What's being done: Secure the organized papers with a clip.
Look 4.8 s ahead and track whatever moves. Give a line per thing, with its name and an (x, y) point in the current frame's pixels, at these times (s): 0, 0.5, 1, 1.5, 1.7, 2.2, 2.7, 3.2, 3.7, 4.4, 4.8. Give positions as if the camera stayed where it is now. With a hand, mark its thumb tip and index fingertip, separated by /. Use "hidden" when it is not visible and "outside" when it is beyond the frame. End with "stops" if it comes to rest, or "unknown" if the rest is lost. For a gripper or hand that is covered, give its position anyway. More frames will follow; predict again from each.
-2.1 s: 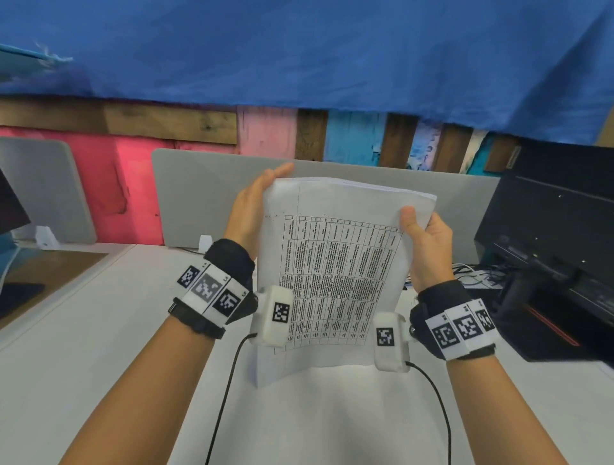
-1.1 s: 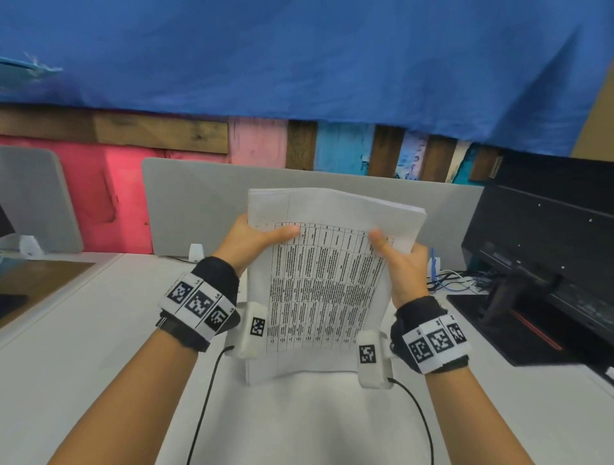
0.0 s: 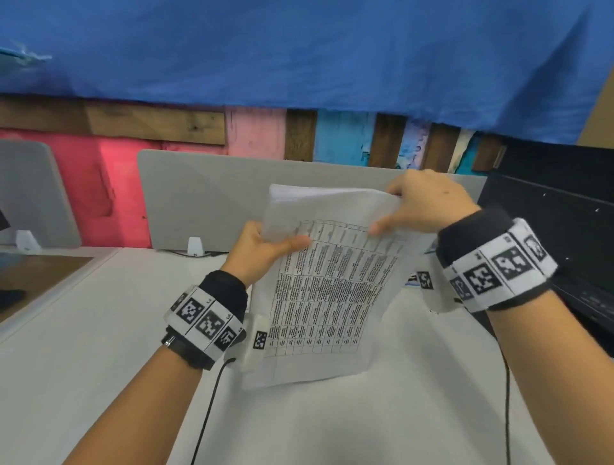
stack of printed papers: (326, 286) (338, 298) (324, 313) (322, 319) (331, 318) (323, 263) (320, 285) (323, 274) stops
left hand: (308, 240)/(310, 232) (255, 265)/(244, 267) (261, 277)/(254, 268) (256, 300)/(256, 279) (283, 286)/(274, 269) (271, 212)/(264, 206) (300, 230)/(285, 216) (293, 221)/(288, 213) (294, 219)/(289, 214) (259, 168)/(290, 173) (303, 222)/(285, 211)
right hand: (364, 223)/(371, 211) (413, 255)/(412, 253) (396, 293)/(399, 289) (408, 301)/(412, 297) (344, 284)/(353, 280) (380, 242)/(373, 233) (374, 248)/(366, 234) (400, 196)/(387, 211) (401, 182)/(387, 198) (379, 226)/(370, 222) (372, 237)/(367, 225)

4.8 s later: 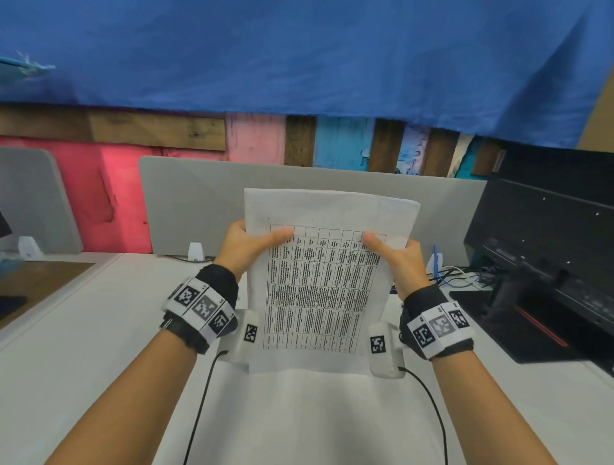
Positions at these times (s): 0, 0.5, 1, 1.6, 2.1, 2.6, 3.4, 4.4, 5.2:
stack of printed papers: (320, 284) (319, 280) (317, 276) (314, 276) (315, 277) (316, 272) (316, 274) (318, 279) (315, 282)
black binder clip: hidden (435, 304) (435, 304) (435, 304) (435, 304) (433, 304) (409, 347) (420, 238) (319, 186)
left hand: (301, 228)/(284, 217) (298, 236)/(287, 224) (294, 237)/(282, 224) (289, 232)/(281, 221) (290, 235)/(283, 224) (295, 238)/(285, 222) (291, 238)/(286, 222) stops
right hand: (370, 242)/(366, 231) (346, 251)/(357, 240) (344, 262)/(361, 255) (344, 251)/(360, 244) (350, 300)/(350, 282) (438, 314)/(440, 289) (424, 338)/(423, 340) (419, 247)/(441, 226) (339, 176)/(329, 172)

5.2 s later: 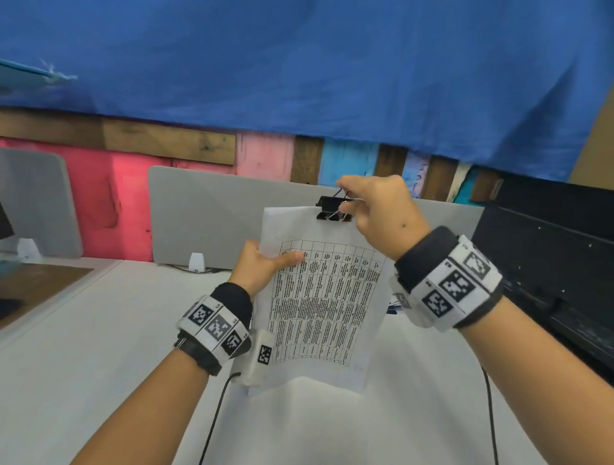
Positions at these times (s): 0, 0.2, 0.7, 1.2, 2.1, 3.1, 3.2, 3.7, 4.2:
stack of printed papers: (322, 299) (323, 299) (328, 300) (326, 301) (326, 300) (324, 298) (324, 300) (325, 307) (321, 323)
black binder clip: (335, 208) (338, 206) (324, 215) (350, 221) (344, 223) (349, 223) stops
left hand: (302, 250)/(295, 245) (304, 251)/(297, 244) (310, 255)/(304, 252) (308, 254)/(298, 247) (308, 259)/(302, 248) (300, 237)/(299, 251) (290, 221)/(290, 245) (282, 195)/(270, 235) (281, 188)/(260, 220)
right hand: (352, 198)/(342, 194) (347, 186)/(345, 183) (343, 200)/(325, 193) (352, 211)/(340, 190) (322, 258)/(344, 181) (338, 220)/(341, 209) (333, 220)/(338, 210) (413, 222)/(407, 225) (425, 232)/(395, 240)

